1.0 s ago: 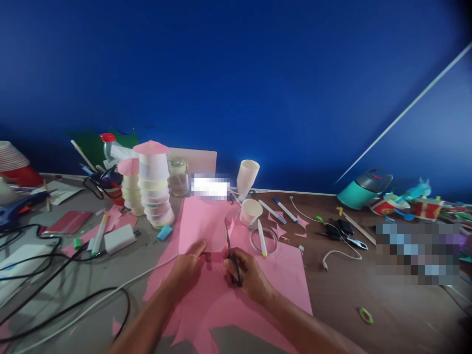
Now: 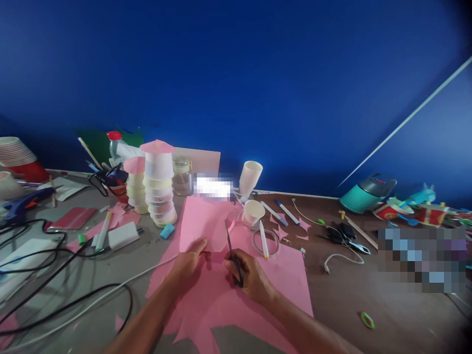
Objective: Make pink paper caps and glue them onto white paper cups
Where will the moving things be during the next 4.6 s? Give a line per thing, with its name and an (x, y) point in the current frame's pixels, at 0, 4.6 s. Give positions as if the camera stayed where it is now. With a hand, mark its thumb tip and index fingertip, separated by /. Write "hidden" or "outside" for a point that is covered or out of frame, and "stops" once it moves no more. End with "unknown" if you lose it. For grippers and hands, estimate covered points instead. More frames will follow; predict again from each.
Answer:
black-handled scissors: (232, 253) (226, 260)
right hand: (223, 261)/(226, 262) (216, 272)/(221, 272)

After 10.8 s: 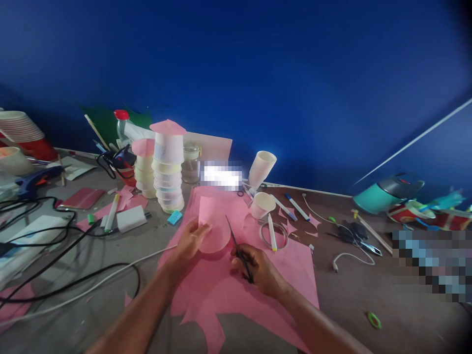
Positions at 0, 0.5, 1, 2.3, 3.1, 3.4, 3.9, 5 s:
black-handled scissors: (237, 249) (237, 251) (248, 242) (242, 248) (236, 248) stops
small pink paper piece: (218, 223) (219, 222) (235, 212) (228, 215) stops
right hand: (228, 260)/(233, 259) (227, 265)/(230, 261) (237, 251)/(239, 247) (235, 256)/(231, 252) (224, 259)/(227, 253) (226, 255)/(229, 251) (227, 256)/(231, 253) (226, 259)/(230, 256)

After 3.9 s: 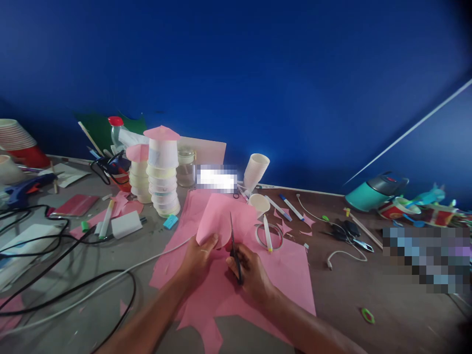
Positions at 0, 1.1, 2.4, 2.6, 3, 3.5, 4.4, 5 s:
right hand: (222, 258)/(227, 256) (222, 261)/(226, 258) (219, 257)/(220, 260) (219, 257)/(218, 260) (219, 256)/(219, 260) stops

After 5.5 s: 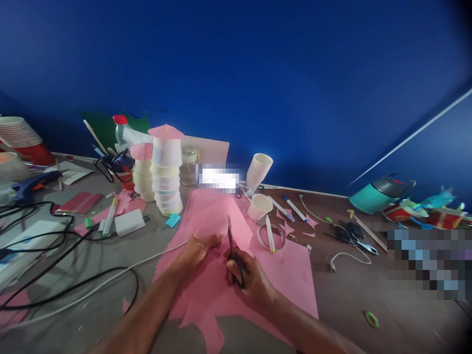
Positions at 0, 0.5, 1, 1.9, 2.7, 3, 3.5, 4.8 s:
small pink paper piece: (219, 220) (219, 220) (218, 219) (219, 221) (224, 227) stops
right hand: (224, 260)/(225, 263) (225, 259)/(225, 263) (229, 257)/(225, 261) (243, 261)/(228, 262) (239, 257)/(231, 260) (237, 257)/(233, 262) (236, 256)/(234, 263) (233, 258)/(229, 257)

